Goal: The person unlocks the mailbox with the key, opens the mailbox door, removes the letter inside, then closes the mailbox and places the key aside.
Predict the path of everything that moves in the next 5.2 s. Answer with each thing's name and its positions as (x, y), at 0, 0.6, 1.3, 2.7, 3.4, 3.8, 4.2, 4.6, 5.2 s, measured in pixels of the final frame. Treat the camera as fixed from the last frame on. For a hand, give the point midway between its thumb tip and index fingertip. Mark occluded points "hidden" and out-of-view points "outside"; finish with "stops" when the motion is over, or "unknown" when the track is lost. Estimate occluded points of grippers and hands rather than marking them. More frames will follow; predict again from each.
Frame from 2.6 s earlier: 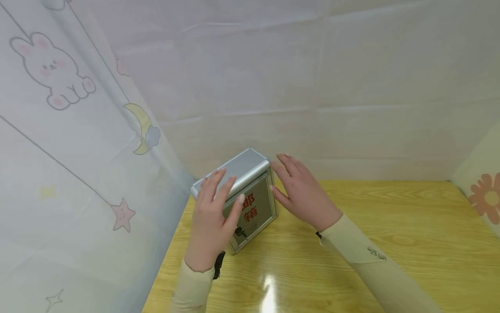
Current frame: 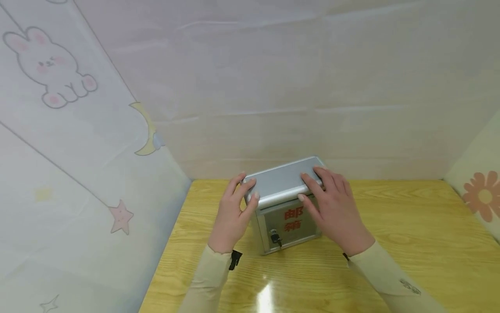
silver metal mailbox: (287, 205) (314, 207) (324, 204) (328, 198) stops
black-headed keys: (276, 238) (276, 238) (276, 238) (276, 238) (301, 221) stops
left hand: (262, 188) (291, 184) (300, 176) (300, 167) stops
right hand: (307, 187) (340, 192) (348, 189) (326, 209) (305, 228) (305, 227) (307, 229) (307, 228) (305, 220)

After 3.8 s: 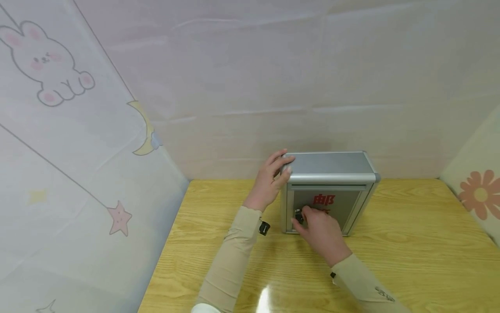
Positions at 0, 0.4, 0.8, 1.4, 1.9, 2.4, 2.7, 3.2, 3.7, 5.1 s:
black-headed keys: (299, 217) (299, 215) (299, 215) (300, 215) (301, 217) (310, 231) (318, 241) (330, 253) (336, 255) (339, 264)
right hand: (305, 224) (306, 226) (307, 225) (304, 217) (305, 220) (310, 233) (315, 243) (327, 255) (333, 257) (351, 247)

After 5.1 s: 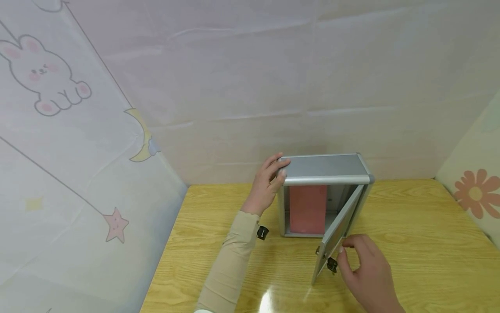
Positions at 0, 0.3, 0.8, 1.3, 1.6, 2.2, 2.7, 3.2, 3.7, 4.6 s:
right hand: (347, 249) (356, 226) (324, 231) (344, 244) (363, 251) (410, 245) (437, 235) (448, 229) (450, 225) (367, 228)

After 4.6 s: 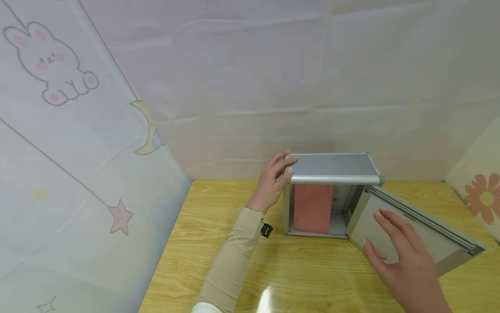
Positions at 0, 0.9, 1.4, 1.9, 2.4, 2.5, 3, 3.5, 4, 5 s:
pink envelope: (313, 208) (313, 208) (313, 208) (314, 207) (311, 209) (311, 208) (312, 208) (318, 206) (333, 229) (330, 273)
right hand: (377, 229) (340, 216) (335, 210) (330, 205) (328, 206) (328, 207) (330, 208) (341, 215) (349, 237) (325, 289)

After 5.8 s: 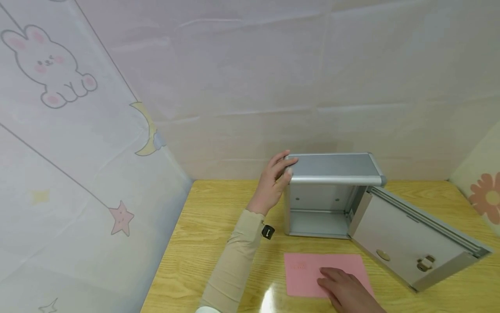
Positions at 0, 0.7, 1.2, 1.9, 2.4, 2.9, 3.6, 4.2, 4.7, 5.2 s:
pink envelope: (327, 276) (324, 264) stops
right hand: (326, 291) (324, 278) (325, 270) (356, 235) (386, 226) (403, 224) (381, 241) (346, 231) (328, 207) (324, 197)

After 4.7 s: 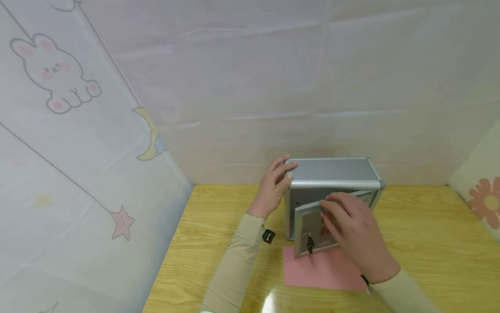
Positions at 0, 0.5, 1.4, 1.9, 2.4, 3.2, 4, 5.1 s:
black-headed keys: (310, 244) (310, 244) (310, 244) (305, 223) (304, 222) (305, 223) (304, 225) (330, 251)
right hand: (327, 210) (323, 200) (319, 207) (308, 229) (307, 230) (306, 228) (307, 227) (330, 255)

